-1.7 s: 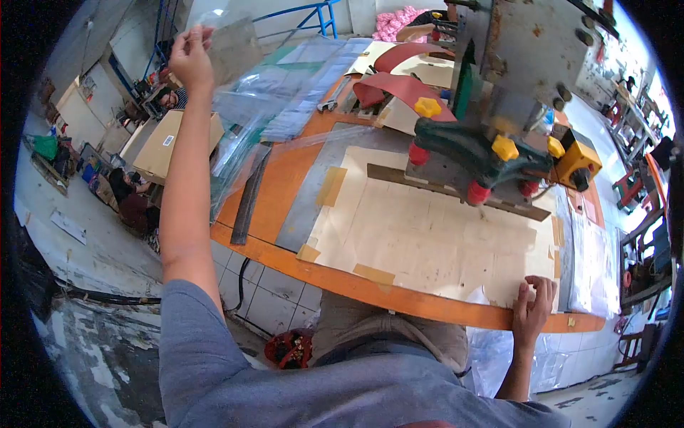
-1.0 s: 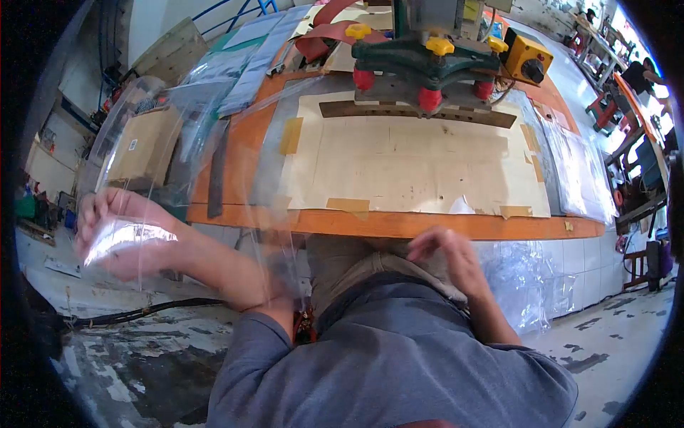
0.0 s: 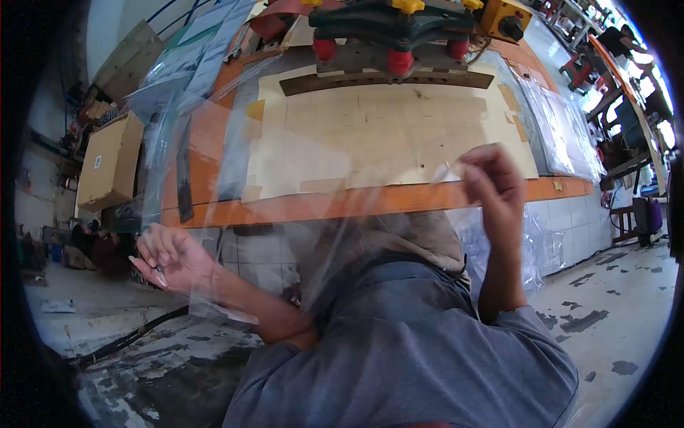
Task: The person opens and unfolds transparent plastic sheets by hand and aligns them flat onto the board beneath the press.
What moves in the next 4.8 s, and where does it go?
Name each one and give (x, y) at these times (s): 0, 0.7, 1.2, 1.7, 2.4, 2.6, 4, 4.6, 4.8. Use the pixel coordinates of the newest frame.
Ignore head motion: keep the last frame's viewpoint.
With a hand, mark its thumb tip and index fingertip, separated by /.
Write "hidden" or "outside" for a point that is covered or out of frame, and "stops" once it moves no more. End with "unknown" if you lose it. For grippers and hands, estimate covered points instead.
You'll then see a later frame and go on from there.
transparent plastic sheet: (294, 193) (396, 190) (355, 182) (338, 248) (327, 230) (329, 229) (376, 192) (395, 200) (380, 210)
left hand: (133, 262)/(153, 266) (252, 204)/(234, 186) (394, 198)/(374, 189) (227, 198)/(231, 197) (219, 230)/(227, 217) (246, 233)/(238, 216) (222, 225)/(221, 218) (231, 250)/(238, 245) (230, 228)/(234, 230)
right hand: (467, 170)/(466, 159) (522, 89)/(499, 77) (485, 143)/(448, 33) (411, 229)/(398, 198) (437, 225)/(431, 209) (444, 214)/(429, 203) (521, 152)/(542, 163) (517, 170)/(547, 175) (503, 210)/(518, 202)

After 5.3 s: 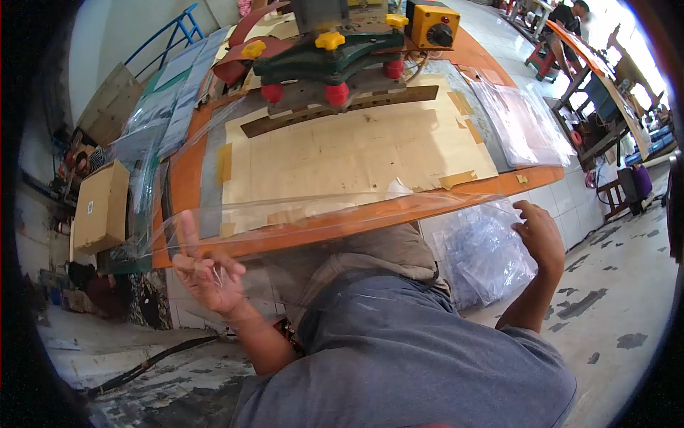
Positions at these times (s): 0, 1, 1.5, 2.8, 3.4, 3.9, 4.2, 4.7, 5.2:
transparent plastic sheet: (337, 235) (325, 275) (330, 274) (387, 198) (363, 190) (389, 188) (378, 178) (364, 201) (354, 213)
left hand: (198, 270)/(203, 264) (260, 334)/(267, 321) (268, 330)/(271, 319) (327, 241)/(310, 177) (334, 228)/(294, 170) (303, 224)/(292, 197) (272, 210)/(267, 199) (330, 187)/(324, 175) (313, 197)/(296, 188)
right hand: (515, 224)/(519, 207) (369, 240)/(360, 241) (380, 250)/(377, 250) (434, 142)/(425, 107) (406, 159)/(420, 155) (472, 148)/(489, 146) (490, 156)/(500, 146) (373, 230)/(351, 151) (398, 164)/(385, 165)

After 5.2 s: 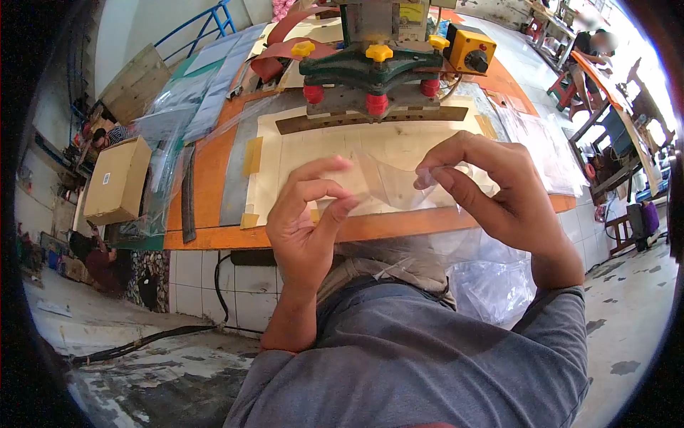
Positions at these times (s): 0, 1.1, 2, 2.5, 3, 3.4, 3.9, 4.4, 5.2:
transparent plastic sheet: (395, 214) (403, 226) (416, 217) (414, 218) (406, 223) (405, 223) (406, 217) (394, 200) (376, 205)
left hand: (355, 196)/(341, 185) (387, 198)/(360, 162) (365, 175)/(369, 169) (368, 184)/(365, 164) (353, 180)/(367, 171) (358, 185)/(368, 189) (317, 175)/(326, 168) (258, 194)/(262, 179) (217, 202)/(222, 191)
right hand: (442, 174)/(431, 173) (418, 208)/(427, 180) (452, 178)/(471, 169) (447, 174)/(468, 171) (446, 189)/(471, 181) (447, 188)/(470, 180) (471, 193)/(486, 145) (469, 166)/(481, 127) (460, 175)/(473, 165)

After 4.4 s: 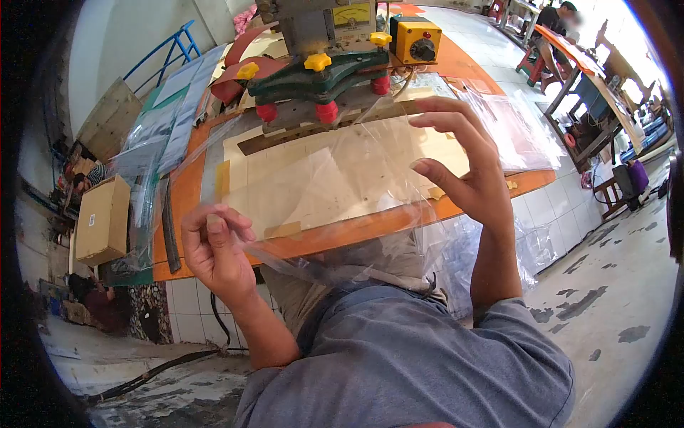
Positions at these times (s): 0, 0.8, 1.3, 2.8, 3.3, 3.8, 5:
transparent plastic sheet: (337, 209) (321, 216) (323, 227) (336, 235) (340, 231) (360, 228) (356, 234)
left hand: (213, 221)/(216, 206) (184, 233)/(187, 222) (190, 223)/(199, 220) (214, 245)/(220, 238) (225, 228)/(235, 223) (243, 215)/(256, 212) (254, 203)/(269, 203)
right hand: (414, 161)/(421, 119) (401, 173)/(413, 160) (405, 193)/(414, 184) (412, 178)/(413, 171) (446, 156)/(442, 163) (476, 147)/(474, 155) (476, 141)/(465, 154)

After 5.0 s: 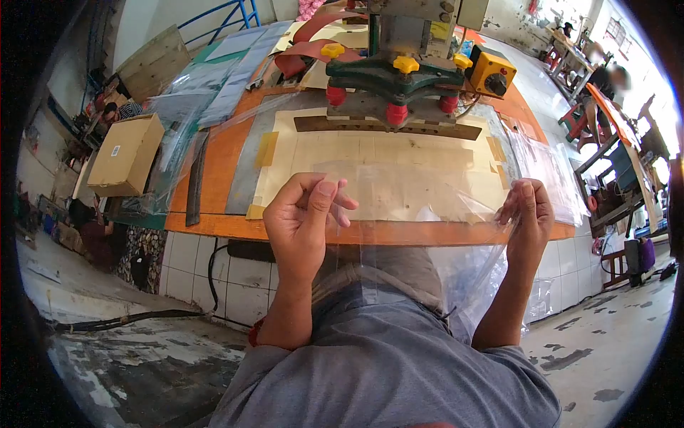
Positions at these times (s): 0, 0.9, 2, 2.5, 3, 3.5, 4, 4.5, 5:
transparent plastic sheet: (411, 235) (430, 236) (425, 196) (407, 207) (404, 192) (406, 188) stops
left hand: (325, 178)/(336, 183) (327, 190)/(334, 203) (320, 130)/(318, 152) (347, 161)/(335, 172) (346, 148)/(332, 158) stops
right hand: (529, 181)/(516, 190) (533, 193)/(520, 199) (539, 148)/(530, 163) (457, 157)/(463, 163) (456, 148)/(462, 149) stops

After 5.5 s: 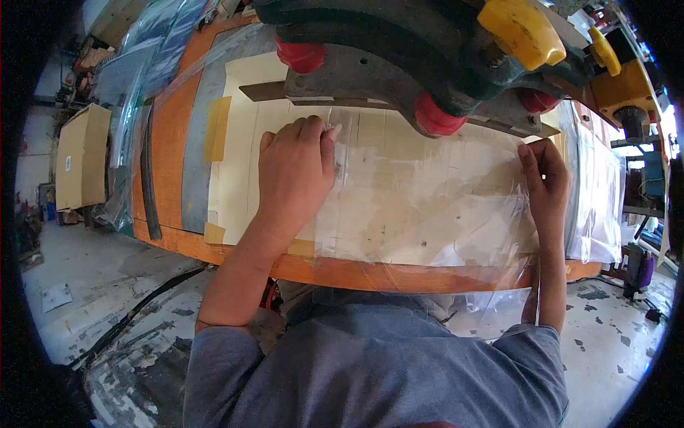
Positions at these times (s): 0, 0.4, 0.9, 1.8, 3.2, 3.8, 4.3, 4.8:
left hand: (332, 133)/(318, 137) (328, 134)/(313, 141) (325, 137)/(317, 140) (325, 137)/(316, 139) (327, 139)/(315, 143) (335, 126)/(318, 135) (337, 128)/(339, 109) (333, 132)/(339, 112)

